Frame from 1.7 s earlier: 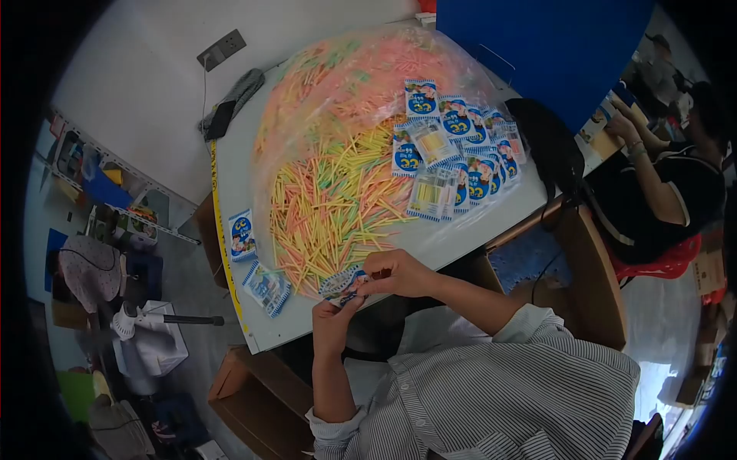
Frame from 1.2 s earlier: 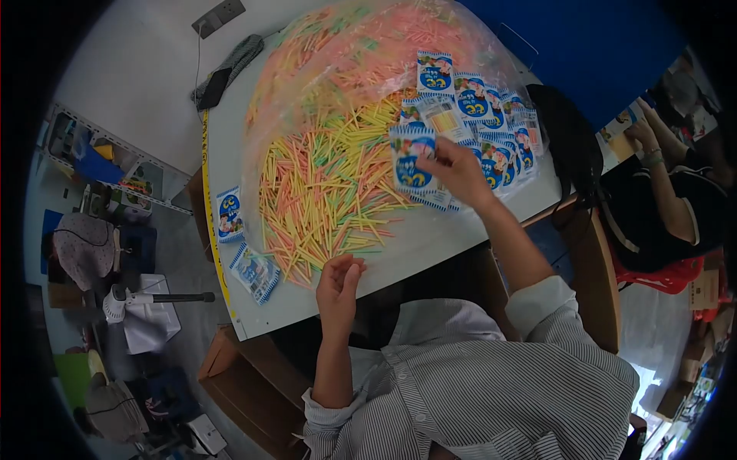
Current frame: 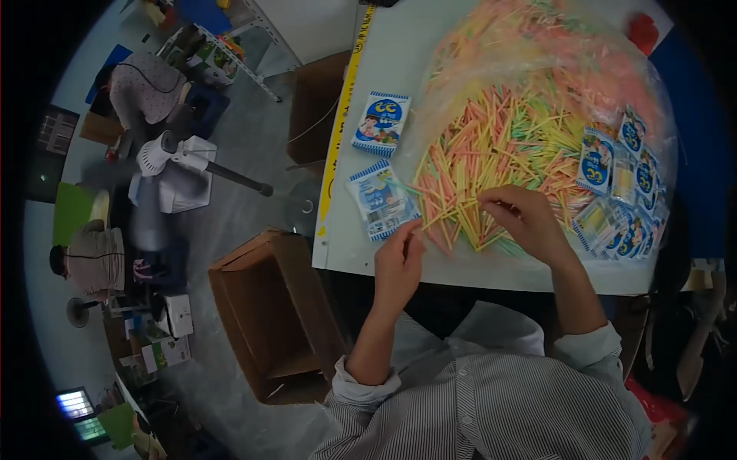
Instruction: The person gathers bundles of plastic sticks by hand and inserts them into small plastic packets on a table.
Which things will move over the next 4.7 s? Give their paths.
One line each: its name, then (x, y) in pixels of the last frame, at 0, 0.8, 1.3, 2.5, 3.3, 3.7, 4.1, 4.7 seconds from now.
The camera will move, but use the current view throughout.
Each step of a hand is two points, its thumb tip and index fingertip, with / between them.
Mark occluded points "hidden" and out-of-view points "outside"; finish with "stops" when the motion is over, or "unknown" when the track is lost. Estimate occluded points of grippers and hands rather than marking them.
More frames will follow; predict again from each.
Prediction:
bundle of colorful plastic sticks: hidden (433, 171) (461, 171) hidden hidden hidden (470, 205) (472, 249)
left hand: (422, 235)/(421, 224) (438, 182)/(430, 186) (464, 169)/(470, 171) (458, 139)/(475, 140) (491, 196)/(492, 197) (495, 203)/(497, 207) (459, 186)/(474, 177) (487, 221)/(491, 217)
right hand: (487, 217)/(484, 205) (504, 187)/(517, 194) (481, 173)/(485, 181) (525, 168)/(499, 159) (462, 161)/(453, 172) (466, 181)/(452, 182) (529, 185)/(498, 175) (466, 220)/(455, 200)

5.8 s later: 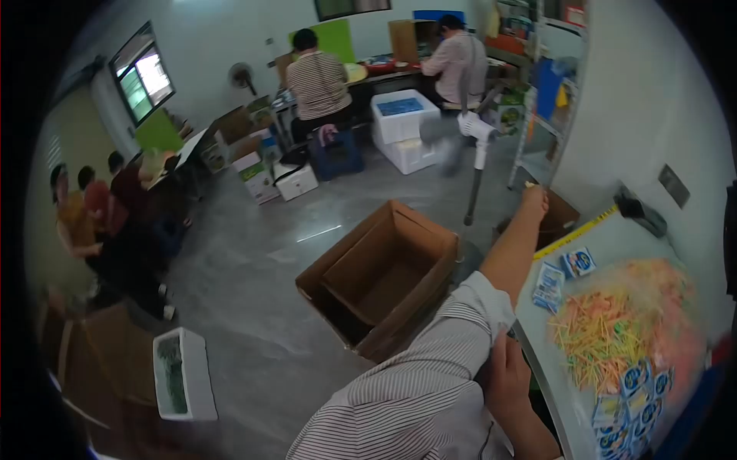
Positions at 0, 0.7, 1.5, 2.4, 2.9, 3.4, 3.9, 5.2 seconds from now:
bundle of colorful plastic sticks: (532, 186) (563, 240) (517, 152) (553, 266) (595, 423) (586, 394) (577, 370) (563, 351)
left hand: (537, 190)/(536, 189) (558, 250)/(557, 247) (526, 152)/(528, 158) (571, 274)/(571, 287) (593, 433)/(602, 419) (508, 453)/(526, 447) (587, 354)/(585, 361) (567, 356)/(565, 364)
right hand: (492, 358)/(498, 329) (408, 340)/(429, 317) (410, 404)/(394, 396) (614, 287)/(591, 277) (657, 294)/(649, 291) (691, 339)/(686, 330) (618, 328)/(605, 325) (569, 344)/(560, 342)

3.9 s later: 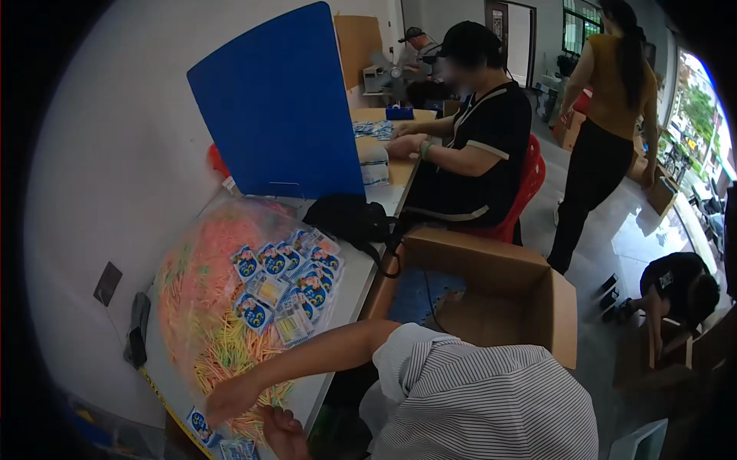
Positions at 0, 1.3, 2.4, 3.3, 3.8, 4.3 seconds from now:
bundle of colorful plastic sticks: (276, 412) (273, 436) outside (255, 439) (246, 436) (266, 434)
left hand: (259, 412)/(265, 410) (274, 428)/(281, 426) outside/(274, 459) (262, 438)/(265, 437) (250, 433)/(253, 427) (270, 431)/(275, 427)
right hand: (216, 418)/(224, 423) (264, 434)/(269, 441) (259, 440)/(253, 434) (253, 404)/(243, 405) (278, 400)/(270, 404) (269, 397)/(259, 402)

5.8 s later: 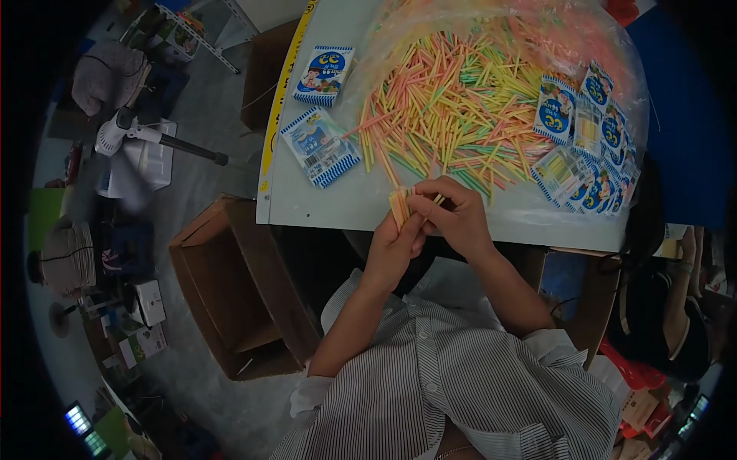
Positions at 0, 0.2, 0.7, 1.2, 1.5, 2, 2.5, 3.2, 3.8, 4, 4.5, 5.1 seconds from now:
bundle of colorful plastic sticks: (402, 209) (397, 211) (403, 215) (405, 219) (405, 221) (406, 223) (407, 226) (408, 226) (411, 235) (414, 238) (419, 230) (492, 92)
left hand: (416, 213)/(426, 214) (410, 216)/(421, 215) (415, 217)/(424, 217) (414, 224)/(424, 217) (413, 225)/(424, 215) (412, 226)/(425, 224) (409, 230)/(421, 231) (410, 234)/(421, 235) (410, 239)/(422, 242) (409, 244)/(422, 250) (415, 240)/(428, 243) (443, 180)/(451, 186)
right hand: (416, 202)/(414, 192) (418, 202)/(416, 192) (413, 208)/(413, 199) (418, 208)/(413, 194) (419, 209)/(415, 197) (413, 213)/(411, 205) (408, 219)/(406, 209) (416, 219)/(412, 209) (414, 224)/(410, 216) (413, 228)/(408, 220) (417, 226)/(414, 224) (450, 122)/(443, 110)

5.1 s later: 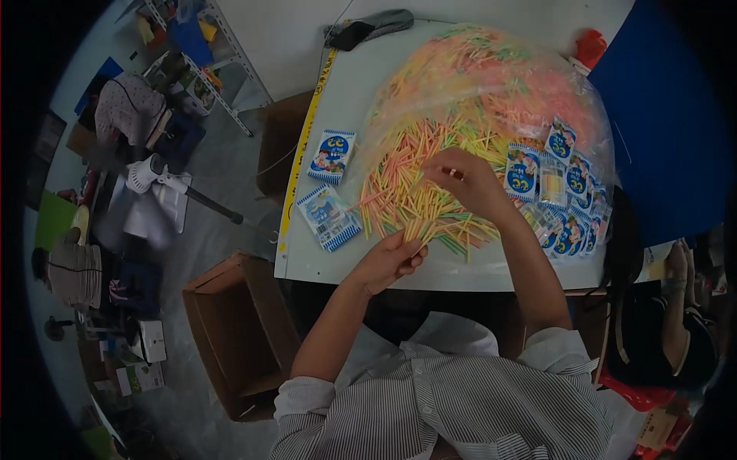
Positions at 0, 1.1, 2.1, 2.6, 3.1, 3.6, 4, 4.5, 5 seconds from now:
blue and white plastic packet: (329, 217) (329, 217) (306, 214) (374, 229) (374, 233) (393, 251) (382, 260) (390, 261) (395, 246)
bundle of colorful plastic sticks: (454, 174) (349, 247) (387, 241) (425, 238) (430, 246) (430, 243) (429, 246) (410, 282) (411, 284)
left hand: (422, 243)/(429, 247) (324, 260)/(313, 236) (312, 235)/(307, 233) (383, 244)/(385, 237) (394, 245)/(379, 237) (389, 271)/(382, 247) (360, 267)/(346, 261) (393, 272)/(382, 267) (386, 259)/(383, 256)
right hand: (423, 200)/(419, 190) (350, 251)/(336, 233) (362, 251)/(366, 245) (394, 246)/(396, 236) (407, 245)/(408, 237) (407, 256)/(412, 255) (403, 259)/(411, 259) (405, 277)/(411, 273) (401, 278)/(405, 268)

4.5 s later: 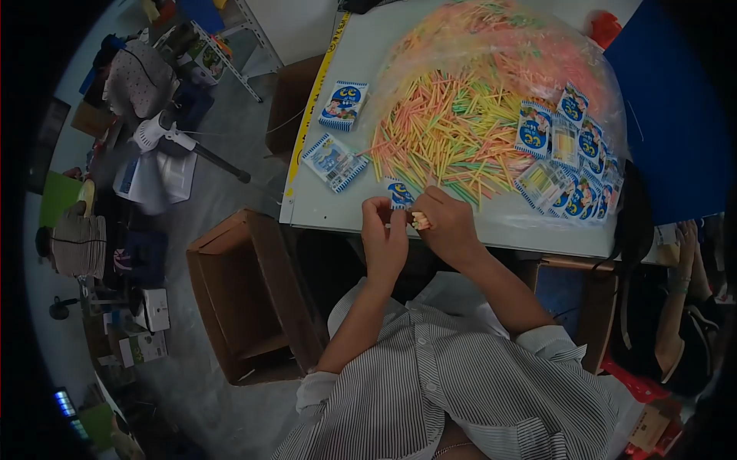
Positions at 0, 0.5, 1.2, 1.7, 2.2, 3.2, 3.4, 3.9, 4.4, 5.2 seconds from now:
blue and white plastic packet: (400, 198) (403, 184) (395, 190) (410, 192) (429, 196) (552, 184) (546, 182) stops
bundle of colorful plastic sticks: (420, 221) (416, 224) (454, 189) (434, 205) (433, 200) (550, 191) (548, 191) stops
left hand: (402, 209)/(392, 205) (396, 196)/(392, 194) (398, 194)/(393, 192) (421, 200)/(416, 197) (425, 185)/(418, 192) (434, 216)/(432, 211) (428, 210)/(427, 205) (439, 216)/(438, 211) (451, 176)/(460, 178) (450, 124)/(431, 121)
right hand: (416, 215)/(421, 209) (411, 215)/(416, 204) (436, 204)/(444, 196) (443, 221)/(445, 195) (449, 203)/(432, 153) (552, 188)/(554, 186) (525, 181)/(531, 169) (472, 182)/(471, 172) (478, 167)/(487, 163) (469, 140)/(461, 143)

